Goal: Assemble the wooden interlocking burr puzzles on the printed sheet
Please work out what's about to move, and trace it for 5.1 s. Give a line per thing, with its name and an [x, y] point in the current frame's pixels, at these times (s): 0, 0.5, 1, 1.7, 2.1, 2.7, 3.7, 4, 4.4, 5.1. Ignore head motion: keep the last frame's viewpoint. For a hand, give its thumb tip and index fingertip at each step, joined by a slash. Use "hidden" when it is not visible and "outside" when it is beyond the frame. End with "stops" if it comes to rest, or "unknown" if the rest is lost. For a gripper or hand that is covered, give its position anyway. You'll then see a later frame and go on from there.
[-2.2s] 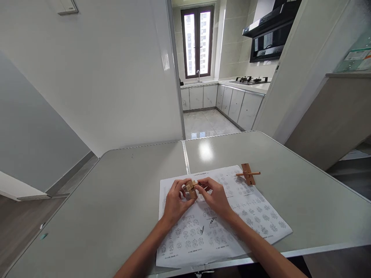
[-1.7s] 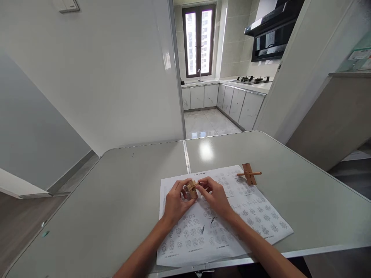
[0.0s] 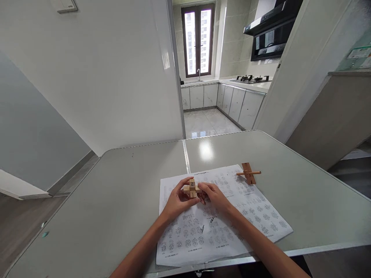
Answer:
small chunky wooden burr puzzle: [192, 189] [216, 169] [229, 170] stops
left hand: [199, 200]/[194, 179] [195, 191]/[193, 181] stops
right hand: [199, 182]/[200, 197] [216, 171]/[214, 176] [227, 169]/[224, 174] [205, 177]/[207, 184] [204, 177]/[206, 185] [204, 177]/[206, 185] [204, 177]/[206, 185] [204, 177]/[206, 185] [204, 177]/[206, 185] [219, 170]/[217, 180]

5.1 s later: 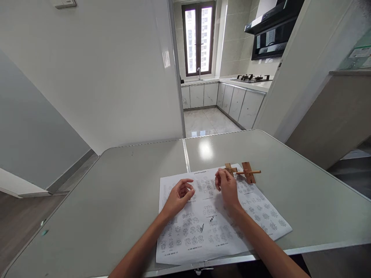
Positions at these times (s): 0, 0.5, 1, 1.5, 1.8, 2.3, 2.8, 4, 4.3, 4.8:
flat notched wooden puzzle plank: [249, 172] [248, 171] [247, 171] [231, 163] [206, 169] [198, 176] [192, 182] [191, 183] [192, 186] [192, 189]
left hand: [195, 190]/[194, 183] [195, 190]/[194, 183] [195, 190]/[195, 185] [195, 190]/[195, 186] [194, 189]/[194, 183] [191, 186]/[192, 179] [191, 187]/[193, 178] [198, 195]/[186, 174] [199, 198]/[187, 174] [201, 201]/[191, 176]
right hand: [219, 169]/[217, 179] [246, 168]/[236, 174] [246, 168]/[239, 174] [226, 166]/[219, 176] [207, 176]/[201, 187] [199, 184]/[196, 195] [195, 190]/[196, 205] [196, 186]/[195, 190] [204, 177]/[199, 184] [200, 181]/[199, 186]

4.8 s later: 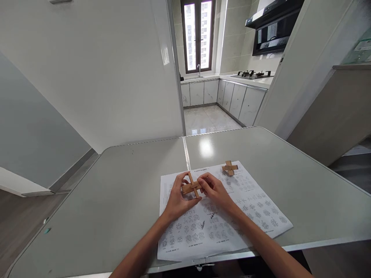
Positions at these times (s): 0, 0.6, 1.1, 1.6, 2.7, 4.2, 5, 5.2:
flat notched wooden puzzle plank: [192, 187] [193, 188] [193, 188] [193, 186] [188, 181] [200, 177] [198, 190] [192, 193]
left hand: [201, 199]/[191, 174] [202, 200]/[191, 175] [201, 201]/[192, 176] [200, 200]/[189, 175] [194, 190]/[184, 172] [184, 177]/[186, 189] [179, 175]/[182, 183] [180, 176]/[182, 184]
right hand: [200, 179]/[199, 184] [200, 180]/[202, 183] [200, 180]/[201, 184] [203, 177]/[202, 182] [194, 193]/[191, 190] [204, 178]/[200, 180] [195, 189]/[196, 193] [194, 191]/[193, 192]

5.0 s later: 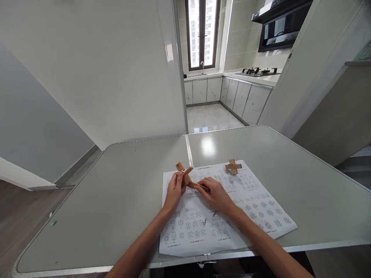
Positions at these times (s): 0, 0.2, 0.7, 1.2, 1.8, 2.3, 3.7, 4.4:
flat notched wooden puzzle plank: [188, 171] [189, 171] [189, 171] [192, 174] [197, 183] [196, 184] [193, 189] [194, 190]
flat slotted wooden puzzle plank: [185, 175] [185, 174] [185, 174] [188, 176] [191, 180] stops
left hand: [181, 172]/[184, 180] [182, 173]/[184, 181] [183, 172]/[185, 181] [186, 174]/[189, 180] [191, 178]/[191, 185] [190, 177]/[189, 185] [189, 177]/[186, 186] [188, 177]/[185, 186]
right hand: [197, 186]/[198, 190] [196, 188]/[195, 189] [197, 187]/[196, 189] [198, 184]/[196, 178] [195, 191]/[195, 180] [193, 197]/[191, 184] [196, 193]/[196, 189] [195, 193]/[195, 189]

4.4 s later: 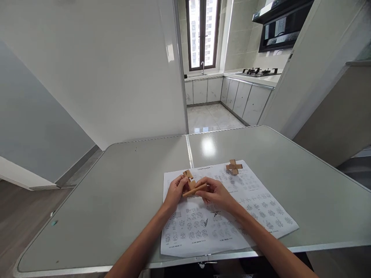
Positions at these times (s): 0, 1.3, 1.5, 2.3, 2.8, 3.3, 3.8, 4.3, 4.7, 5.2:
flat notched wooden puzzle plank: [195, 190] [196, 190] [196, 190] [205, 179] [203, 181] [201, 181] stops
flat slotted wooden puzzle plank: [190, 180] [191, 182] [191, 182] [184, 180] [189, 187] [202, 197] stops
left hand: [189, 177]/[186, 186] [189, 177]/[189, 185] [189, 177]/[188, 185] [182, 172]/[183, 181] [197, 183]/[198, 186] [205, 196]/[202, 197] [206, 198]/[200, 195] [206, 198]/[201, 195] [205, 197]/[201, 187] [203, 194]/[201, 187]
right hand: [197, 193]/[197, 189] [198, 189]/[197, 189] [198, 190]/[197, 191] [207, 175]/[206, 179] [206, 176]/[205, 178] [205, 178]/[203, 180] [205, 179]/[202, 181] [205, 180]/[202, 182] [205, 181]/[200, 182] [206, 180]/[202, 179]

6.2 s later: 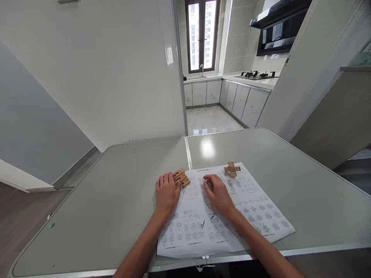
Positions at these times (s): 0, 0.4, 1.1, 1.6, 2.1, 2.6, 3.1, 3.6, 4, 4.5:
flat slotted wooden puzzle plank: [185, 183] [179, 188] stops
left hand: [181, 179]/[178, 176] [203, 188]/[206, 179] [206, 186]/[213, 178] [206, 189]/[213, 181] [206, 189]/[213, 181] [206, 190]/[214, 183] [206, 193]/[213, 179] [209, 193]/[213, 175] stops
right hand: [205, 182]/[203, 180] [206, 183]/[203, 181] [209, 185]/[204, 186] [209, 186]/[205, 188] [209, 186]/[205, 188] [208, 186]/[205, 188] [208, 184]/[205, 185] [216, 179]/[216, 170] stops

